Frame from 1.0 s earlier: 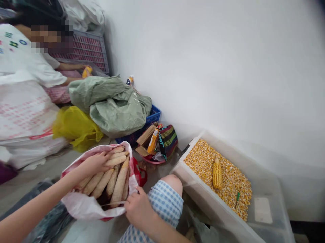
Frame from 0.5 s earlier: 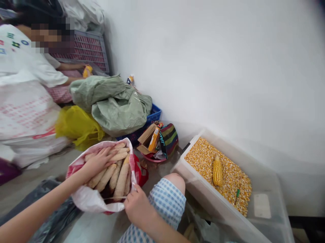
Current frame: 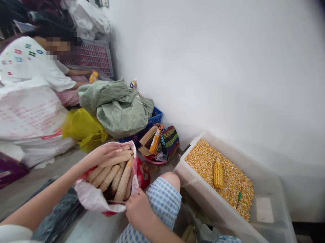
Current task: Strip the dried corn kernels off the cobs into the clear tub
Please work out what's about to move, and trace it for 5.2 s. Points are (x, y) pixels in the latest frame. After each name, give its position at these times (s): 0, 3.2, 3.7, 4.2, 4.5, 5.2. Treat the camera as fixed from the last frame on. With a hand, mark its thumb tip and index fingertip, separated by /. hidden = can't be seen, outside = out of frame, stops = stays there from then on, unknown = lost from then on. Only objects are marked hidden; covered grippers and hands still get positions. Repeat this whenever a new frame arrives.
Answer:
red and white bag of stripped cobs: (111, 178) (142, 153) stops
yellow ear of dried corn: (218, 174) (225, 172) (225, 162) (218, 158) stops
small green-handled screwdriver: (239, 198) (239, 198) (234, 181) (230, 164) stops
left hand: (116, 152)/(120, 146) (232, 172)/(223, 168) (230, 162)/(227, 159) (226, 144)/(224, 153) (223, 140)/(227, 154) (223, 145)/(228, 153)

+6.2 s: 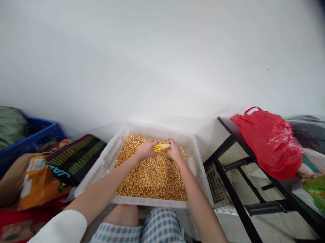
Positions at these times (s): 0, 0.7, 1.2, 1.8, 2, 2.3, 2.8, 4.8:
yellow ear of dried corn: (156, 148) (152, 149) (150, 150) (157, 203) (162, 231) outside outside outside
left hand: (157, 153)/(159, 145) (155, 153)/(159, 146) (154, 156)/(154, 148) (169, 223)/(165, 198) outside/(171, 229) outside outside outside/(173, 228)
right hand: (168, 148)/(168, 140) (163, 151)/(161, 146) (158, 155)/(160, 150) (182, 188)/(180, 186) (186, 214)/(185, 211) (185, 229)/(182, 227) (187, 231)/(185, 230) (177, 223)/(176, 237)

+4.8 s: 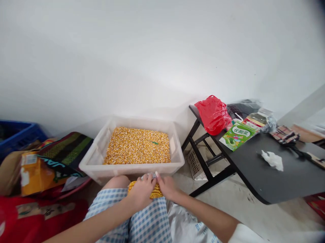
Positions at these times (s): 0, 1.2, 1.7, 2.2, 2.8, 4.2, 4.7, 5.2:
yellow ear of dried corn: (146, 190) (146, 198) (149, 196) (148, 197) (140, 162) (145, 132) stops
right hand: (157, 175)/(158, 187) (149, 194)/(150, 188) (155, 195)/(151, 192) (157, 192)/(151, 192) (141, 176)/(146, 156) (149, 137)/(149, 154) (150, 139)/(150, 154) (149, 140)/(146, 155)

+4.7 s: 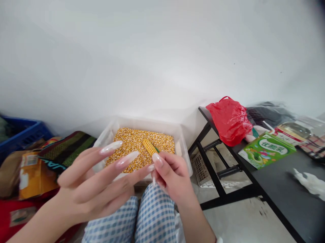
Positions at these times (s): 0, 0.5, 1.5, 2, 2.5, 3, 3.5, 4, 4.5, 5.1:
yellow ear of dried corn: (150, 148) (150, 148) (154, 155) (141, 138) (140, 139) stops
small green-handled screwdriver: (157, 149) (157, 149) (155, 151) (154, 152) (155, 153) (155, 154) (153, 142) (150, 129) (149, 131) (149, 131)
right hand: (156, 159)/(156, 179) (155, 160)/(151, 179) (154, 147)/(156, 147) (152, 147)/(155, 145) unknown

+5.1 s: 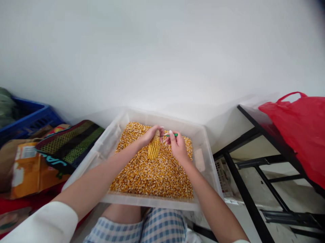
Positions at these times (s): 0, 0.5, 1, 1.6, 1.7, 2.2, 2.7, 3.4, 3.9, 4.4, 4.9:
left hand: (162, 127)/(163, 136) (162, 128)/(164, 138) (162, 129)/(164, 139) (165, 131)/(165, 143) (164, 130)/(164, 142) (164, 130)/(164, 142) (166, 131)/(166, 143) (168, 133)/(168, 146) (165, 132)/(165, 145) (166, 134)/(166, 147) (168, 136)/(169, 149)

